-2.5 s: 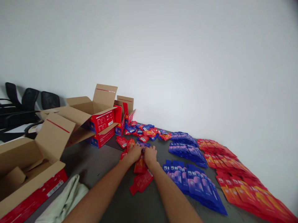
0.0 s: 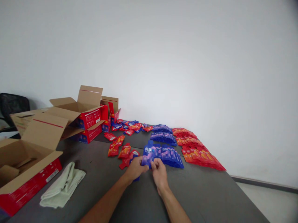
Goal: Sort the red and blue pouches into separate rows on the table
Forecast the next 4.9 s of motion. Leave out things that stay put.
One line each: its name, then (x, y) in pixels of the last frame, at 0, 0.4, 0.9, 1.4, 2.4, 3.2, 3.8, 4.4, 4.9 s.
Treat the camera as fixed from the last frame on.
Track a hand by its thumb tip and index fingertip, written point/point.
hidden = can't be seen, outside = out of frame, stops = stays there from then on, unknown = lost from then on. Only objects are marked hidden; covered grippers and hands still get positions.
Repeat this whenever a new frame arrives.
blue pouch: (148, 155) (148, 156) (152, 160) (160, 154) hidden hidden hidden hidden hidden
blue pouch: (136, 178) (136, 178) (136, 178) (136, 178) (136, 178) (140, 168) (147, 162) (154, 161) (173, 152)
left hand: (147, 167)/(149, 164) (148, 165)/(147, 164) (152, 167)/(150, 158) (159, 156)/(160, 150) (161, 160)/(160, 153) (138, 164)/(138, 156) unknown
right hand: (152, 162)/(154, 164) (151, 165)/(154, 167) (157, 160)/(157, 167) (169, 162)/(168, 154) (168, 162)/(168, 153) (149, 169)/(145, 165) (151, 161)/(150, 167) (155, 160)/(154, 164) (167, 158)/(166, 152)

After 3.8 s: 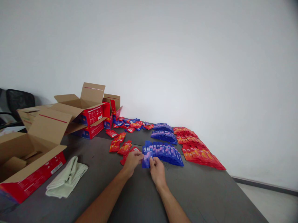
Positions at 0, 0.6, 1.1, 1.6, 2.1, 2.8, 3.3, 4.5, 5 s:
blue pouch: (148, 156) (152, 156) (165, 149) hidden hidden hidden hidden hidden hidden
row of overlapping blue pouches: (165, 153) (165, 153) (166, 152) (165, 152) (165, 152) (165, 151) (167, 148) stops
right hand: (152, 158)/(150, 163) (155, 157)/(154, 160) (167, 155)/(166, 150) (168, 158)/(168, 152) (169, 160)/(173, 150) (169, 161)/(172, 151) (171, 157)/(173, 148) (171, 154)/(173, 145) (166, 156)/(168, 146)

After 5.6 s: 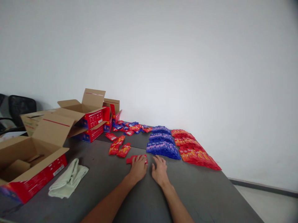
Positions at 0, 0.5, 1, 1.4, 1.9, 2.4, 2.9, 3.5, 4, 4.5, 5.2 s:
red pouch: (136, 159) (147, 162) (149, 161) (144, 157) (147, 157) (144, 164) (142, 166) (146, 165) (149, 165) (147, 166) (150, 165)
red pouch: (124, 151) (124, 151) (124, 151) (124, 151) (124, 151) (124, 151) (124, 151) (124, 151) (124, 151) (124, 151) (131, 154)
left hand: (146, 164)/(147, 159) (146, 168)/(149, 159) (145, 156)/(145, 154) (145, 157)/(145, 153) (146, 157)/(147, 154) (144, 155)/(144, 158) (143, 154)/(142, 160) (147, 158)/(147, 162) (145, 166)/(146, 161) (139, 159)/(140, 156) (134, 157)/(134, 156)
right hand: (155, 165)/(153, 157) (153, 168)/(152, 159) (151, 166)/(151, 163) (147, 167)/(145, 161) (146, 167)/(147, 170) (145, 168)/(146, 174) (143, 173)/(144, 179) (150, 162)/(149, 170) (152, 162)/(152, 163) (150, 168)/(148, 165) (154, 168)/(151, 166)

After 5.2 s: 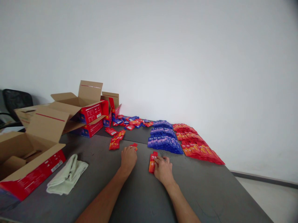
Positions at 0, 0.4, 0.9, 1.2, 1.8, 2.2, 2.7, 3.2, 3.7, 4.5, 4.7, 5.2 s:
red pouch: (132, 149) (136, 149) (150, 149) (152, 150) (149, 148) (149, 157) (148, 169) (148, 166) (147, 160) (151, 161) (151, 162) (145, 163)
left hand: (135, 152)/(135, 151) (137, 153)/(136, 154) (148, 154)/(150, 153) (151, 159)/(150, 159) (149, 154)/(148, 149) unknown
right hand: (156, 164)/(153, 162) (157, 164)/(154, 161) (151, 158)/(151, 162) (154, 159)/(155, 162) (151, 160)/(152, 163) (156, 155)/(155, 154) (151, 157)/(150, 162) (154, 155)/(152, 160) (155, 172)/(155, 159) (155, 174)/(155, 160) (155, 176)/(155, 162) (150, 166)/(146, 156)

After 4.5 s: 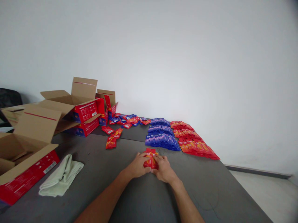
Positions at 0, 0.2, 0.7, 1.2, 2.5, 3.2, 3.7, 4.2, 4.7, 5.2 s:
red pouch: (154, 160) (154, 161) (145, 161) (149, 157) stops
red pouch: (148, 159) (148, 159) (139, 162) stops
red pouch: (111, 142) (111, 142) (111, 142) (108, 141) (139, 147) (142, 148) (138, 152) (135, 153) (136, 155) (133, 156)
left hand: (151, 169)/(153, 163) (151, 168)/(154, 162) (143, 159)/(144, 154) (112, 148)/(114, 142) (141, 156)/(140, 152) (139, 158)/(137, 161) (136, 150)/(138, 158) (133, 151)/(132, 146) (133, 159)/(140, 148) (133, 159)/(140, 150)
right hand: (153, 171)/(153, 158) (153, 173)/(153, 160) (148, 163)/(143, 154) (119, 147)/(118, 144) (140, 155)/(142, 159) (143, 154)/(143, 159) (142, 153)/(141, 156) (139, 156)/(140, 149) (143, 155)/(139, 153) (137, 161)/(131, 158)

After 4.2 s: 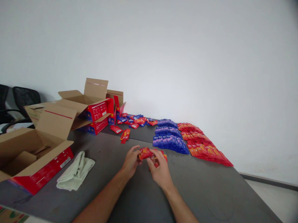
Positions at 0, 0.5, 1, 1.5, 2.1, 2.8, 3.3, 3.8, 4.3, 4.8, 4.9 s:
red pouch: (145, 154) (147, 156) (144, 157) (146, 158) (144, 160) (145, 160) (144, 168) (143, 167) (149, 158) (148, 159) (148, 160)
left hand: (142, 152)/(141, 147) (143, 160)/(150, 149) (143, 160)/(150, 151) (141, 163)/(149, 152) (144, 152)/(146, 155) (144, 152)/(144, 156) (147, 154)/(147, 157) (146, 152)/(143, 157) (147, 154)/(145, 154) (143, 148)/(142, 158) (144, 150)/(144, 157)
right hand: (150, 157)/(150, 150) (153, 156)/(150, 154) (148, 163)/(142, 159) (147, 163)/(141, 159) (149, 159)/(146, 156) (149, 159)/(150, 161) unknown

